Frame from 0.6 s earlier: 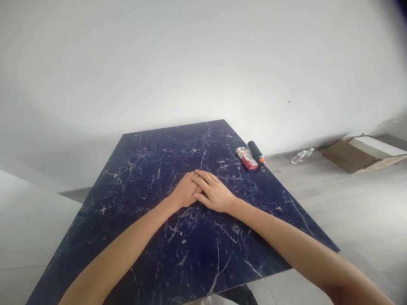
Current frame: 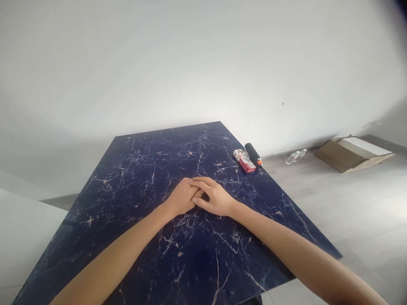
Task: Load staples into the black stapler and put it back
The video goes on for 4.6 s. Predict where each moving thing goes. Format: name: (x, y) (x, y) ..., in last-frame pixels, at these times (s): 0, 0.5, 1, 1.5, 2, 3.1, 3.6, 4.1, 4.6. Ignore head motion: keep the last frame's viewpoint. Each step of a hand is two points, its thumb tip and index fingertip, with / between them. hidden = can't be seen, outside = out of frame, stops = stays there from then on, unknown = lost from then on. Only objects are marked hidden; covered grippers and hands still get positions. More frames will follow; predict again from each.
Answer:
black stapler with orange button: (253, 154) (253, 154) (253, 154) (253, 154) (253, 154) (206, 162) (115, 190) (123, 188) (124, 187)
red and white staple box: (247, 164) (247, 164) (247, 164) (247, 164) (247, 164) (200, 176) hidden hidden hidden
small white printed box: (239, 154) (239, 154) (239, 154) (239, 154) (239, 154) (193, 165) (158, 172) (110, 182) (112, 180)
left hand: (202, 193)/(203, 198) (199, 190)/(201, 195) (198, 190)/(200, 196) (199, 189)/(201, 194) (199, 190)/(201, 195) (158, 201)/(165, 191) (111, 193)/(121, 187) (115, 192)/(122, 184) (127, 200)/(121, 181)
right hand: (195, 200)/(189, 183) (197, 209)/(188, 181) (197, 207)/(188, 181) (196, 206)/(189, 181) (197, 205)/(188, 183) (205, 170)/(208, 161) (120, 193)/(123, 187) (127, 172)/(128, 180) (126, 171)/(131, 181)

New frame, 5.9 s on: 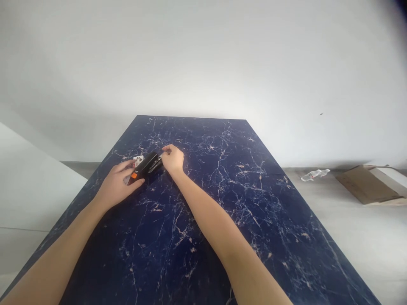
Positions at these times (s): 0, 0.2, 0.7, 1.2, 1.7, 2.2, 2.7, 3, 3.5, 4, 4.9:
black stapler with orange button: (145, 167) (142, 167) (134, 165) (131, 164) (131, 164) (131, 164) (132, 163) (134, 164) (133, 164) (133, 164) (136, 161)
red and white staple box: (127, 180) (121, 178) (111, 177) (109, 177) (110, 174) (110, 173) (113, 174) (114, 175) (115, 175) (111, 174) hidden
left hand: (144, 179)/(140, 176) (136, 176)/(136, 169) (126, 173)/(123, 166) (124, 172)/(120, 165) (125, 172)/(119, 166) (127, 172)/(120, 167) (132, 172)/(122, 171) (131, 173)/(125, 169) (126, 180)/(126, 169) (120, 174)/(125, 163) (136, 174)/(138, 157)
right hand: (167, 154)/(162, 150) (163, 154)/(158, 154) (152, 163)/(151, 161) (151, 165)/(153, 162) (160, 159)/(157, 159) (153, 161)/(157, 159) (140, 173)/(142, 169) (158, 161)/(159, 157) (151, 167)/(151, 161) (148, 168)/(147, 160) (149, 167)/(147, 167)

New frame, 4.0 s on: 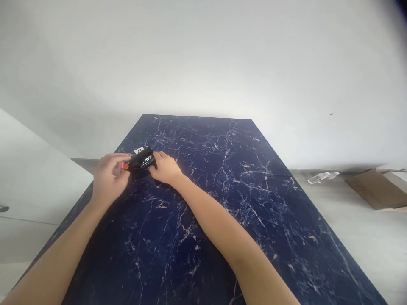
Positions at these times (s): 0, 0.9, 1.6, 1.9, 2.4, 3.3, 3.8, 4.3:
left hand: (127, 171)/(132, 159) (142, 171)/(144, 154) (154, 177)/(159, 160) (129, 163)/(126, 149) (142, 170)/(136, 152) (148, 174)/(149, 160) unknown
right hand: (153, 165)/(152, 157) (154, 164)/(152, 165) (152, 164)/(151, 162) (149, 166)/(150, 165) (156, 165)/(150, 163) (157, 170)/(155, 166) (186, 256)/(179, 231) (193, 266)/(189, 206)

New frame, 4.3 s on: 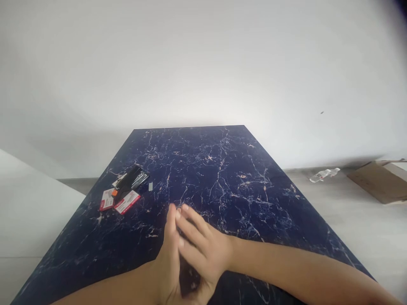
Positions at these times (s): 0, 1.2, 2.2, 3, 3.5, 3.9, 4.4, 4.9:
black stapler with orange button: (128, 181) (128, 181) (128, 181) (128, 181) (128, 181) (133, 185) (172, 215) (173, 212)
red and white staple box: (127, 202) (127, 202) (127, 202) (127, 202) (127, 202) (127, 202) (166, 244) (166, 243)
small white printed box: (118, 180) (118, 180) (118, 180) (118, 180) (118, 180) (144, 193) (167, 205) (166, 203)
left hand: (194, 278)/(173, 209) (198, 224)/(187, 190) (198, 224)/(188, 190) (196, 220)/(190, 189) (110, 157)/(126, 157) (141, 173)/(148, 170) (168, 189)/(176, 182) (147, 186)/(151, 186)
right hand: outside/(177, 244) (175, 254)/(179, 196) (175, 253)/(178, 196) (177, 250)/(176, 200) (178, 238)/(177, 207) (179, 237)/(177, 207) (182, 236)/(180, 238) (178, 243)/(176, 240)

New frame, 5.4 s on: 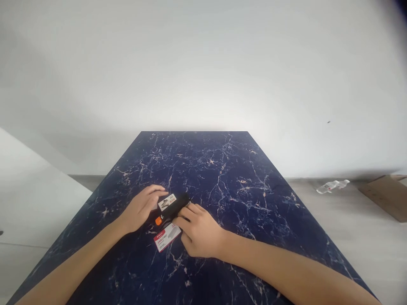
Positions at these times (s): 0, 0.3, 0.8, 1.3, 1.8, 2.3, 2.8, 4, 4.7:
black stapler with orange button: (172, 209) (173, 210) (179, 198) (177, 197) (172, 189) stops
small white printed box: (167, 202) (171, 199) (175, 188) (175, 186) (173, 180) stops
silver strip of staples: hidden hidden hidden hidden hidden (206, 184) (202, 183) (195, 184) (190, 188)
left hand: (156, 194)/(168, 193) (169, 222)/(175, 194) (165, 204)/(170, 186) (166, 204)/(171, 189) (162, 195)/(163, 185) stops
right hand: (184, 231)/(176, 227) (185, 225)/(177, 224) (200, 191)/(199, 187) (190, 201)/(196, 203) (201, 188)/(200, 184) (210, 182)/(205, 178) (206, 183)/(202, 183) (199, 186)/(196, 187) (198, 190)/(193, 192)

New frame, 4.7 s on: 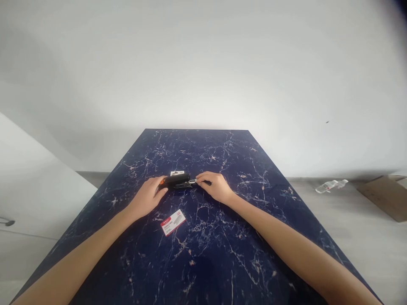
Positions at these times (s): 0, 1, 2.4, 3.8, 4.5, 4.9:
red and white staple box: (172, 222) (172, 222) (183, 215) (174, 220) stops
silver strip of staples: (193, 180) (192, 181) hidden (190, 196) (202, 187) (201, 187)
left hand: (167, 188)/(168, 178) (167, 188)/(168, 178) (191, 216)/(192, 206) (181, 198)/(185, 203) (181, 201)/(186, 207) (182, 202)/(187, 208)
right hand: (200, 182)/(196, 184) (199, 181)/(194, 180) (195, 195)/(188, 195) (195, 196)/(190, 192) (203, 189)/(202, 188) (203, 189)/(202, 189)

